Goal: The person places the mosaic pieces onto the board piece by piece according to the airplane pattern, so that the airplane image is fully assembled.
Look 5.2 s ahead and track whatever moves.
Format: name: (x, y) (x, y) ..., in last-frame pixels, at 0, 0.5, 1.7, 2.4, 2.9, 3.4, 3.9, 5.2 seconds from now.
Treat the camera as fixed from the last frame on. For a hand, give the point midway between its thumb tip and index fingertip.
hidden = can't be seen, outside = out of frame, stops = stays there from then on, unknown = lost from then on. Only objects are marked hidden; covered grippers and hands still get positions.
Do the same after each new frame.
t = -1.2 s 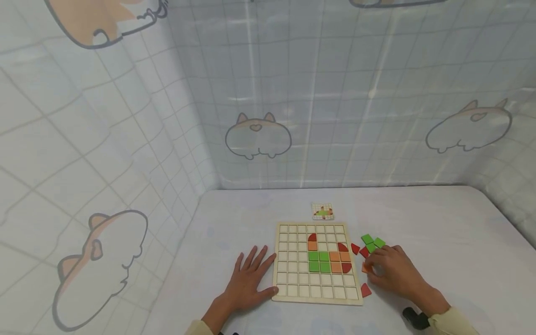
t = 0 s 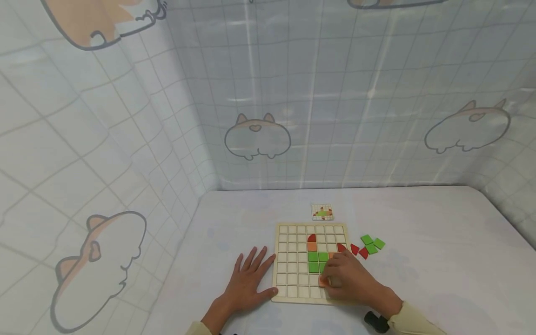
orange square tile: (323, 282) (314, 282) stops
red quarter-circle tile: hidden hidden hidden hidden hidden hidden (365, 290) (354, 270)
right hand: (319, 287) (308, 289) (307, 288) (313, 288) (326, 289) (346, 284) (358, 295) (344, 277)

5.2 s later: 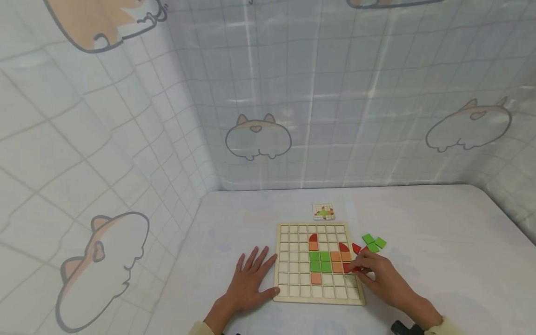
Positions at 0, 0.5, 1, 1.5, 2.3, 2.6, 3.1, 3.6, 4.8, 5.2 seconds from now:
red quarter-circle tile: (355, 269) (333, 282) (318, 289) stops
right hand: (345, 276) (326, 289) (312, 292) (308, 296) (307, 296) (307, 297) (311, 295) (326, 288) (368, 261) (369, 259)

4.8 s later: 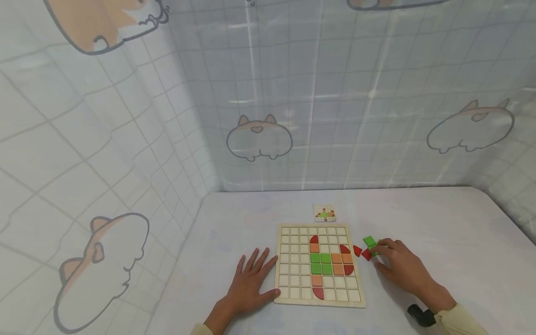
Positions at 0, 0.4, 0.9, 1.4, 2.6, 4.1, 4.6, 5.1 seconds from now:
green square tile: (374, 249) (374, 253) (379, 259) (374, 258) (312, 259) (304, 259) stops
right hand: (369, 263) (370, 261) (372, 266) (367, 265) (305, 263) (299, 266) (309, 267) (329, 266)

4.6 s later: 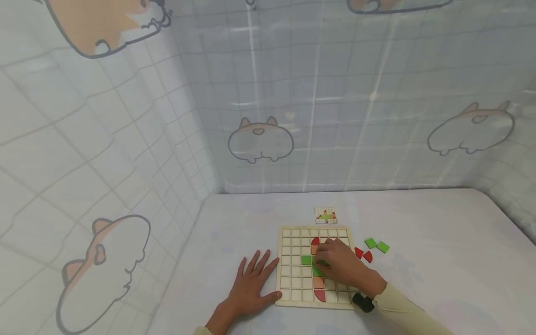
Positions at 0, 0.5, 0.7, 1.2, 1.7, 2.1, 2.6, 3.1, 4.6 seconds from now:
red quarter-circle tile: (358, 252) (358, 252) (358, 252) (358, 252) (358, 252) (359, 252) (362, 244) (347, 248) (297, 260)
right hand: (310, 268) (330, 268) (339, 269) (359, 259) (355, 258) (354, 258) (354, 248) (340, 248) (289, 262)

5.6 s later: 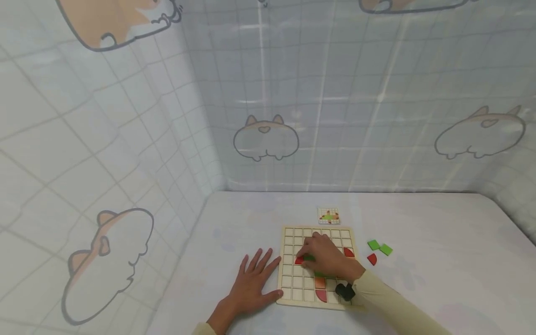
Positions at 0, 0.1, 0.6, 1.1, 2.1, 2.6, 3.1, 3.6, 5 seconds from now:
green square tile: (386, 249) (386, 249) (386, 249) (386, 249) (386, 249) (386, 249) (386, 249) (385, 249) (357, 261)
right hand: (292, 265) (291, 265) (291, 264) (294, 265) (332, 273) (359, 264) (383, 258) (384, 260) (353, 266)

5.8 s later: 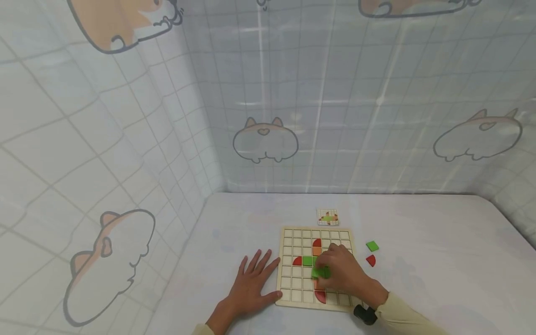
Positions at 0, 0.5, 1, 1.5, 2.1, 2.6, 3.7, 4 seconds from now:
green square tile: (317, 274) (308, 276) (307, 274) stops
right hand: (312, 280) (299, 282) (302, 278) (296, 280) (299, 281) (319, 275) (358, 257) (367, 250)

